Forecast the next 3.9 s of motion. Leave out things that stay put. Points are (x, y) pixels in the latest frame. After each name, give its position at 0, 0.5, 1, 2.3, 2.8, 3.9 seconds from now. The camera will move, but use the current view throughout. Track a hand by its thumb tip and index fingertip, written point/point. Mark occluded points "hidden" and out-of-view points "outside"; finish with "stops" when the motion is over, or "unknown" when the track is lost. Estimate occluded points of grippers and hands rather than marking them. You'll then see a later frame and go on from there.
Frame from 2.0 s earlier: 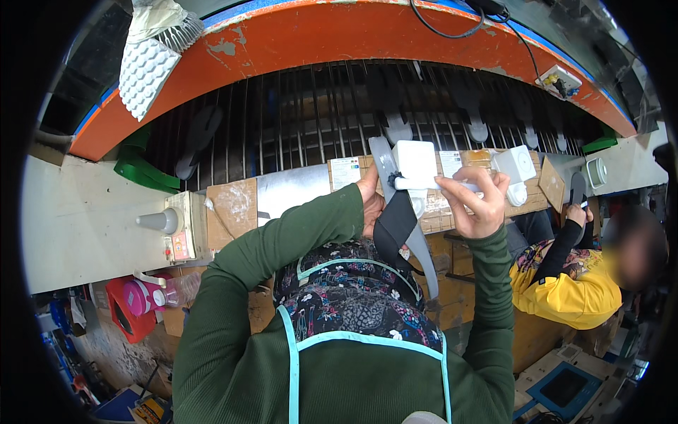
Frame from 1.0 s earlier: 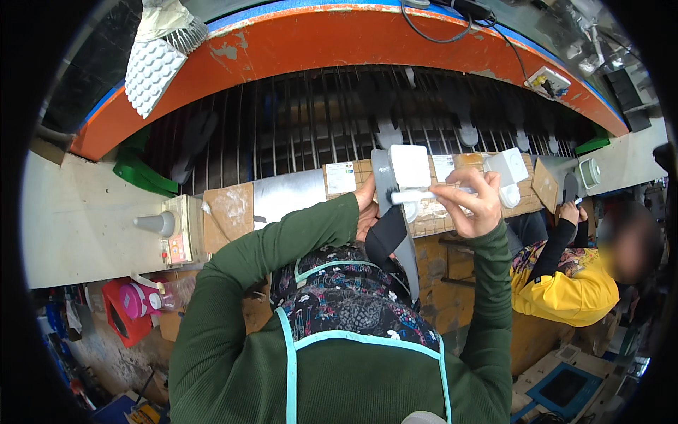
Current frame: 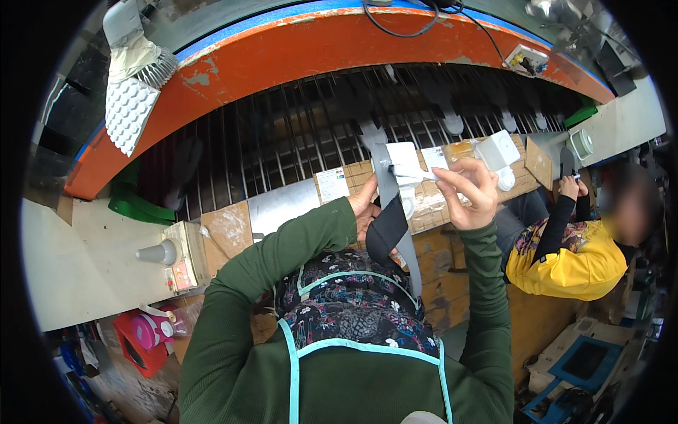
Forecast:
gray flip-flop with black strap: (394, 217) (391, 210) (392, 207) (358, 182) (371, 180) (340, 213)
white toothbrush with dark bristles: (432, 176) (426, 184) (429, 177) (450, 224) (441, 247) (420, 223)
left hand: (370, 163)/(394, 216) (364, 160)/(390, 200) (372, 155)/(397, 198) (287, 150)/(334, 146) (355, 195)/(349, 183) (322, 218)/(321, 211)
right hand: (438, 185)/(436, 171) (432, 189)/(426, 177) (435, 184)/(430, 170) (429, 232)/(432, 196) (422, 257)/(433, 221) (422, 219)/(417, 223)

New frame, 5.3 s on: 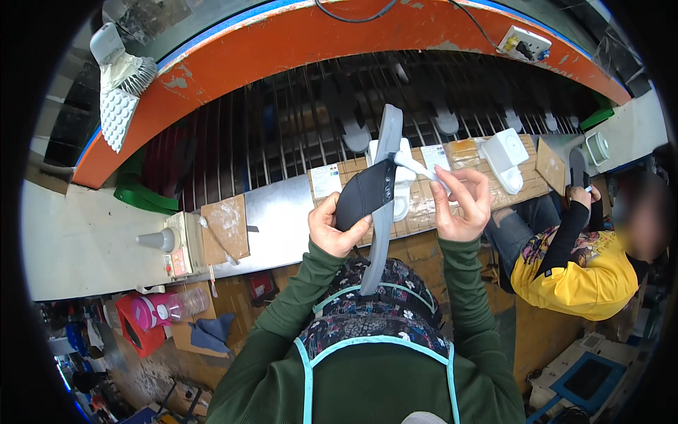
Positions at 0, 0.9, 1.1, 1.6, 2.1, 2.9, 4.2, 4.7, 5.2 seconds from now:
gray flip-flop with black strap: (378, 198) (392, 197) (393, 195) (394, 188) (398, 180) (405, 171) (403, 179) (382, 170) (358, 168)
white toothbrush with dark bristles: (434, 177) (451, 179) (451, 181) (449, 186) (449, 190) (453, 195) (443, 193) (428, 225) (422, 234)
left hand: (367, 217)/(358, 206) (379, 214)/(371, 200) (381, 212)/(372, 196) (382, 204)/(370, 194) (384, 194)/(372, 184) (389, 185)/(382, 169) (379, 180)/(379, 163) (373, 179)/(359, 157) (361, 183)/(341, 172)
right hand: (430, 187)/(434, 172) (449, 188)/(453, 173) (449, 189)/(453, 174) (450, 193)/(451, 179) (453, 197)/(452, 183) (456, 200)/(456, 186) (444, 199)/(445, 186) (430, 230)/(428, 219) (423, 239)/(423, 228)

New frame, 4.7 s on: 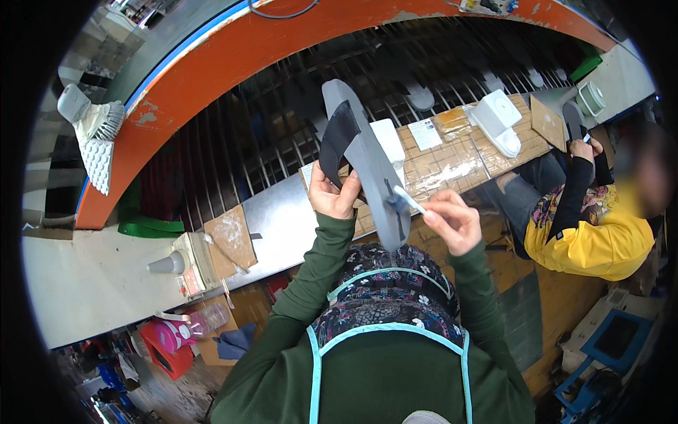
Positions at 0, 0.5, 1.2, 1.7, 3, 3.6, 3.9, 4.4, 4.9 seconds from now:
gray flip-flop with black strap: (363, 162) (340, 164) (348, 165) (341, 157) (356, 148) (344, 145) (337, 147) (341, 166) (343, 179)
white toothbrush with dark bristles: (422, 210) (417, 220) (422, 207) (427, 231) (429, 198) (426, 205) (418, 203) (399, 189) (381, 179)
left hand: (355, 173)/(339, 154) (346, 179)/(324, 171) (354, 188)/(332, 179) (348, 174)/(326, 166) (361, 170)/(338, 164) (347, 155)/(328, 152) (338, 154)/(324, 150) (332, 163)/(328, 166) (329, 169)/(338, 182)
right hand: (424, 215)/(420, 203) (419, 225)/(417, 213) (420, 214)/(422, 201) (428, 235)/(426, 224) (430, 203)/(431, 190) (423, 212)/(424, 198) (417, 211)/(418, 198) (402, 199)/(399, 186) (386, 187)/(378, 176)

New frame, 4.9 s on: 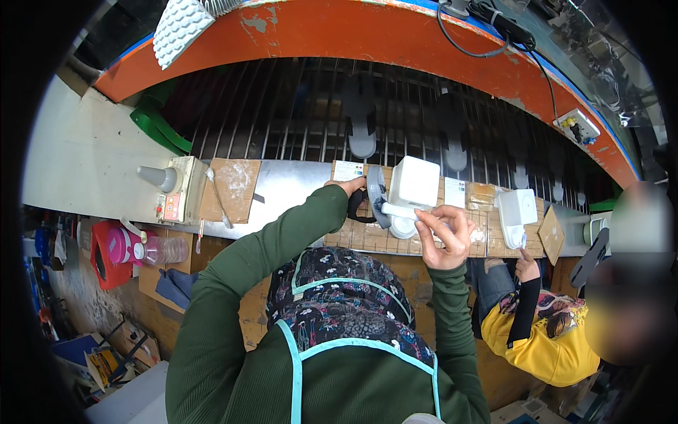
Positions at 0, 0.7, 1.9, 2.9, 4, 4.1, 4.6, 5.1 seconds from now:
gray flip-flop with black strap: (373, 194) (343, 187) (431, 194) (440, 185) (221, 120) (222, 124) (226, 118) (230, 111)
gray flip-flop with black strap: (360, 117) (360, 117) (360, 117) (360, 117) hidden hidden hidden (344, 117)
white toothbrush with dark bristles: (418, 216) (409, 215) (417, 279) (427, 269) (455, 219) (451, 219) (448, 255) (453, 307)
left hand: (366, 178)/(366, 193) (341, 186)/(359, 172) (391, 185)/(411, 192) (381, 178)/(403, 170) (255, 112)/(245, 122) (256, 114)/(245, 123) (265, 111)/(256, 123) (362, 137)/(326, 112)
right hand: (417, 224)/(419, 212) (408, 223)/(412, 211) (420, 278)/(427, 268) (430, 273)/(440, 262) (452, 228)/(455, 223) (449, 228)/(453, 223) (444, 265)/(450, 260) (448, 313)/(454, 308)

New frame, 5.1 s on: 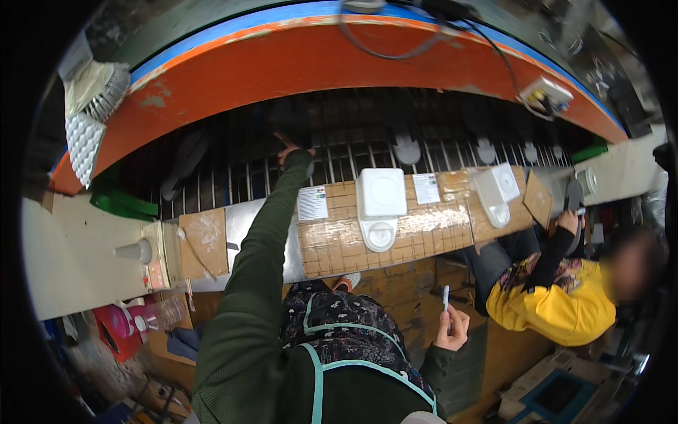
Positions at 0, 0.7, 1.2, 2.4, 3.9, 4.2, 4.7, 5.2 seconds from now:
gray flip-flop with black strap: (295, 136) (291, 221) (287, 219) (378, 235) (395, 244) (388, 245) (378, 250) (373, 251)
white toothbrush with dark bristles: (446, 305) (403, 243) (402, 245) (411, 243) (471, 206) (468, 208) (458, 213) (450, 219)
left hand: (317, 151)/(275, 135) (289, 257)/(282, 246) (279, 225)/(280, 200) (336, 274)/(364, 222) (351, 295)/(390, 253) (348, 287)/(387, 244) (341, 275)/(375, 236) (340, 270)/(371, 229)
right hand: (443, 312)/(447, 305) (403, 246)/(404, 243) (401, 246)/(402, 243) (410, 248)/(415, 235) (466, 210)/(475, 197) (461, 214)/(470, 203) (453, 221)/(461, 209) (447, 227)/(454, 213)

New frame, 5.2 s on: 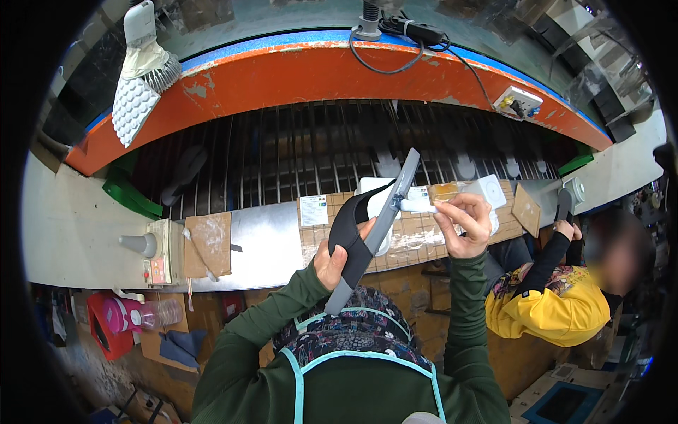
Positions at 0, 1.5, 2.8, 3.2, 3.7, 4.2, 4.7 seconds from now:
white toothbrush with dark bristles: (435, 209) (433, 218) (433, 207) (427, 214) (420, 218) (412, 230) (414, 233)
left hand: (340, 247)/(367, 221) (340, 247)/(367, 220) (342, 231)/(367, 207) (338, 224)/(369, 200) (338, 216)/(367, 193) (333, 215)/(367, 189) (314, 207)/(367, 199)
right hand: (433, 217)/(438, 202) (433, 227)/(436, 214) (437, 215)/(439, 203) (429, 221)/(430, 208) (423, 226)/(422, 214) (416, 234)/(416, 220) (413, 237)/(417, 225)

